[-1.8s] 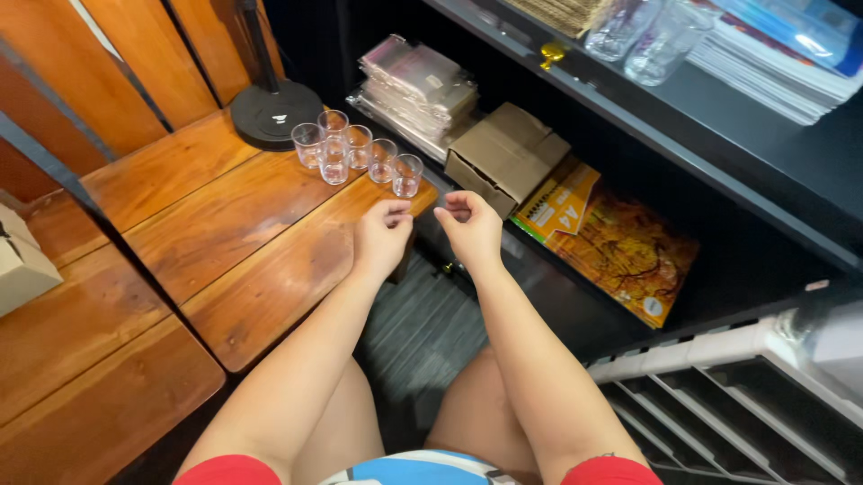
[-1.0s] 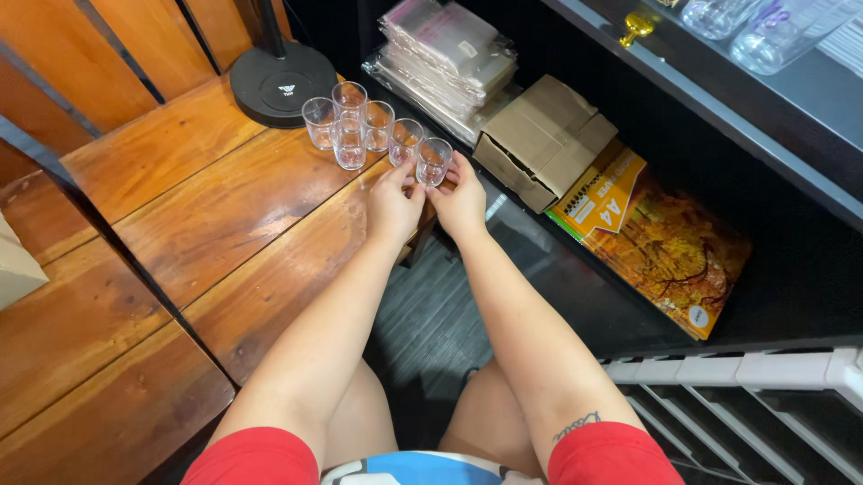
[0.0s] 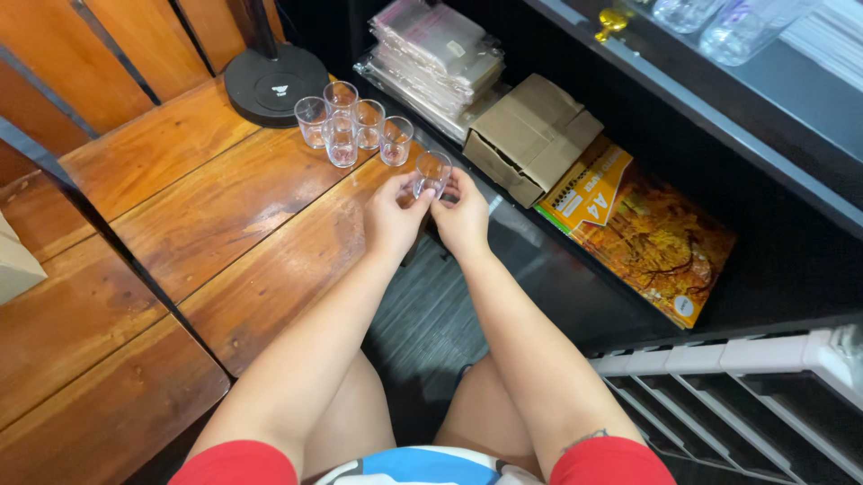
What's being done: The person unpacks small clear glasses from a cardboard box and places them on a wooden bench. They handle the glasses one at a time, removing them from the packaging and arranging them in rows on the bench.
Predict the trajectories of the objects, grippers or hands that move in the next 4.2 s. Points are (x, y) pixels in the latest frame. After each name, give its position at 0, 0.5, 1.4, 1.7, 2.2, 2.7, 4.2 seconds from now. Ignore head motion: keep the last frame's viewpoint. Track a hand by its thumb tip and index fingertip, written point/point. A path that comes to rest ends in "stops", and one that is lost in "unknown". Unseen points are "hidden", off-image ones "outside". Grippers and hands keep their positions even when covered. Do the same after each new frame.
small clear glass: (430, 175) (528, 177) outside outside (856, 18) (849, 22) (821, 29)
left hand: (433, 194)/(415, 175) (527, 198)/(503, 172) (858, 72)/(846, 36) (825, 92)/(828, 33) (814, 104)/(818, 36) (810, 103)/(817, 34) (384, 196)/(379, 171)
right hand: (426, 194)/(444, 166) (512, 199)/(546, 164) (851, 69)/outside (826, 69)/outside (805, 58)/outside (803, 62)/(856, 46) (432, 180)/(452, 149)

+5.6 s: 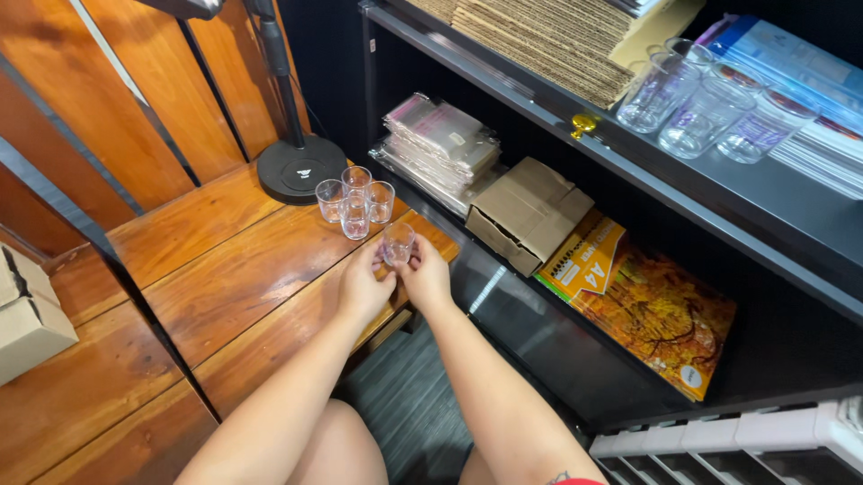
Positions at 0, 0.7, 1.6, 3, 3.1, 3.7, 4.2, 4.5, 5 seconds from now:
small clear glass: (396, 245) (396, 250) (391, 251) (404, 251) (406, 250) (549, 204) (743, 136) (739, 139) (734, 140)
left hand: (396, 275)/(382, 241) (398, 275)/(379, 249) (395, 274)/(379, 248) (399, 275)/(390, 245) (401, 274)/(391, 245) (539, 242)/(541, 196) (732, 189)/(741, 144) (743, 196)/(747, 140) (731, 201)/(745, 146)
right hand: (391, 264)/(410, 233) (402, 277)/(409, 241) (397, 277)/(405, 243) (401, 269)/(418, 240) (402, 269)/(420, 239) (542, 234)/(581, 201) (750, 172)/(806, 153) (747, 167)/(796, 149) (748, 169)/(795, 151)

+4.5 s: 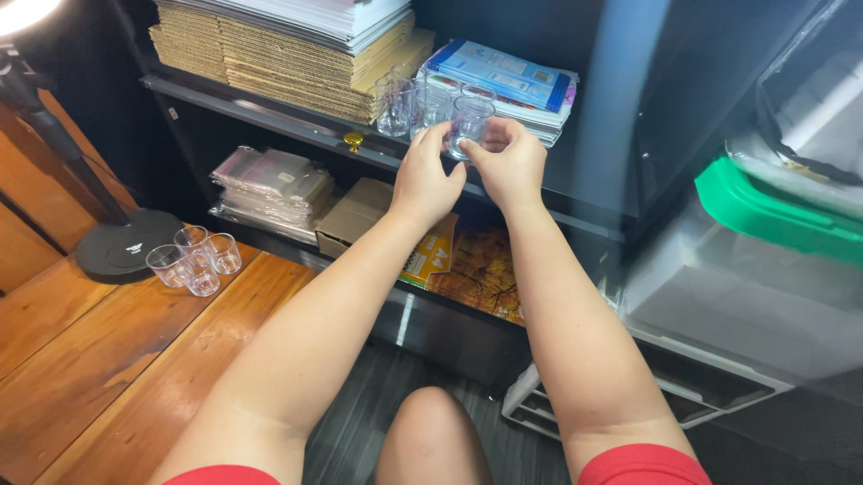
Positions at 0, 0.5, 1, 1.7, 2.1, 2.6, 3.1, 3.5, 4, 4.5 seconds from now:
small clear glass: (200, 275) (200, 275) (200, 275) (200, 275) (200, 275) (200, 275) (199, 271) (220, 295) (264, 296) (338, 251)
left hand: (462, 165)/(450, 126) (456, 171)/(448, 130) (452, 175)/(448, 135) (375, 254)/(370, 212) (267, 303)/(258, 281) (214, 309)/(197, 294) (204, 292)/(182, 278) (224, 310)/(204, 298) (267, 312)/(248, 300) (341, 271)/(321, 256)
right hand: (461, 145)/(487, 125) (461, 146)/(487, 126) (460, 150)/(488, 128) (370, 228)/(377, 212) (255, 295)/(255, 278) (218, 301)/(223, 287) (202, 297)/(213, 267) (219, 312)/(233, 285) (257, 315)/(277, 288) (336, 278)/(354, 246)

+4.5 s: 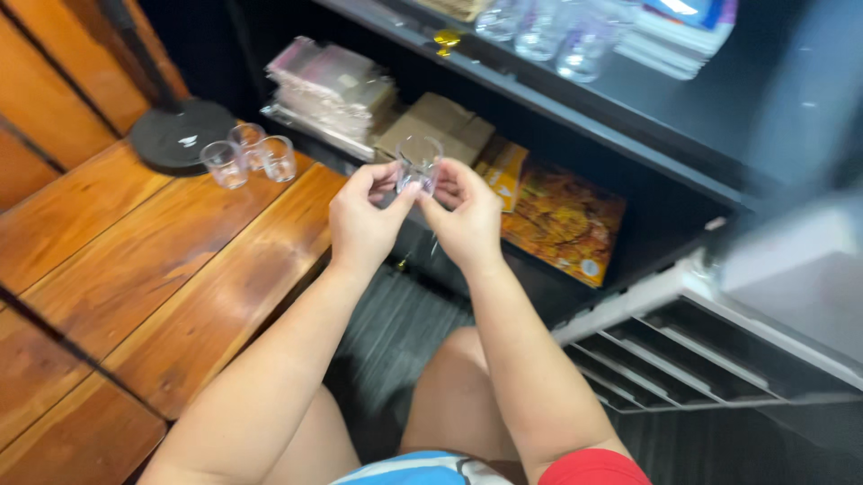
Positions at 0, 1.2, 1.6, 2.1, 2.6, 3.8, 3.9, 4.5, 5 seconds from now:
small clear glass: (418, 164) (671, 39) (663, 28) stops
left hand: (421, 187)/(399, 167) (634, 90)/(648, 56) (633, 80)/(640, 42) (629, 85)/(640, 45) (630, 138)/(649, 83) (303, 235)/(303, 219) (296, 223)/(297, 205) (283, 174)/(260, 155) (285, 165)/(267, 152)
right hand: (412, 194)/(435, 161) (653, 66)/(682, 50) (647, 50)/(679, 34) (644, 42)/(677, 34) (644, 93)/(659, 76) (293, 233)/(299, 212) (290, 223)/(296, 200) (288, 172)/(310, 147) (283, 168)/(294, 141)

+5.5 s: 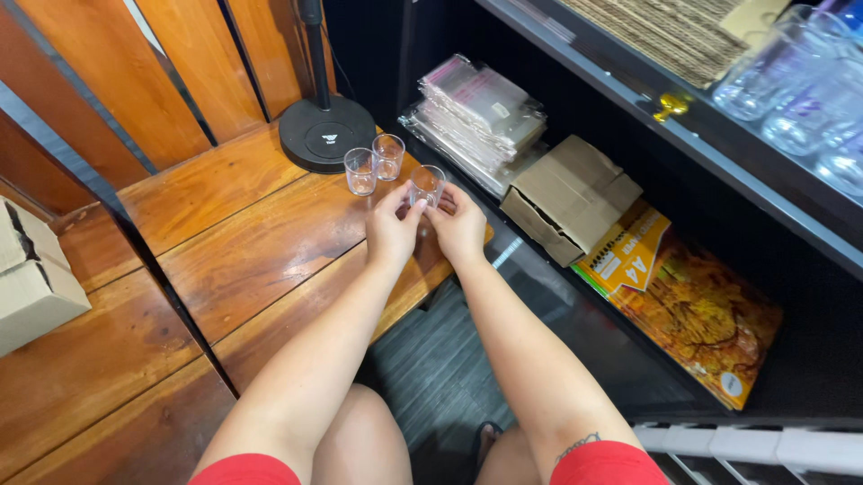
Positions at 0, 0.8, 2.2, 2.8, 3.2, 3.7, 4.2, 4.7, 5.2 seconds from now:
small clear glass: (426, 187) (708, 221) outside outside stops
left hand: (422, 203)/(406, 182) (710, 261)/(686, 228) outside outside (780, 295)/(794, 268) (516, 307)/(523, 282) (403, 295)/(407, 275) (363, 224)/(366, 214) (362, 191)/(345, 161)
right hand: (421, 208)/(441, 180) (681, 264)/(737, 227) outside outside (835, 296)/(859, 283) (525, 306)/(529, 286) (405, 292)/(407, 275) (373, 230)/(376, 216) (363, 203)/(379, 175)

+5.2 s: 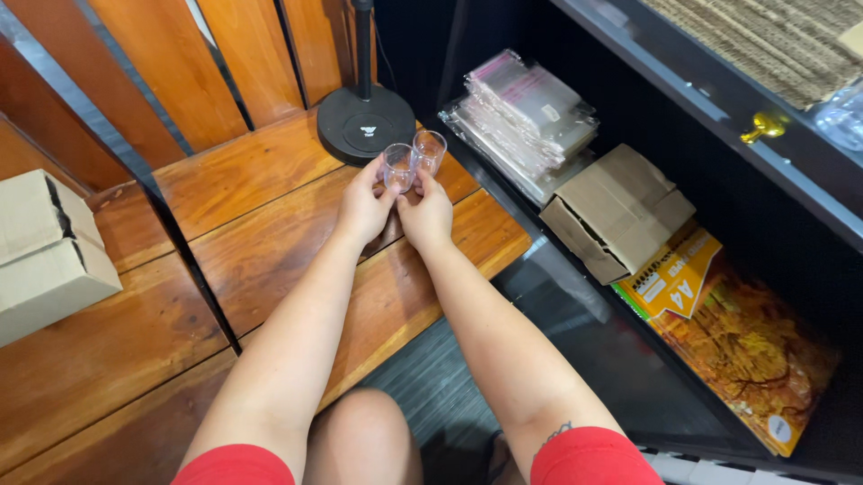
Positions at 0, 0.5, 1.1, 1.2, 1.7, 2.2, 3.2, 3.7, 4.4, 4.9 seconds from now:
small clear glass: (398, 167) (412, 201) (478, 278) (493, 292) (707, 335) outside outside outside stops
left hand: (399, 186)/(384, 153) (411, 221)/(399, 196) (479, 304)/(457, 265) (495, 318)/(473, 278) (704, 377)/(693, 325) outside outside outside (625, 422)/(641, 362) (493, 403)/(498, 358)
right hand: (398, 198)/(417, 170) (407, 220)/(428, 200) (465, 308)/(496, 270) (480, 324)/(513, 282) (682, 366)/(739, 340) outside outside outside (623, 365)/(624, 348) (491, 350)/(477, 337)

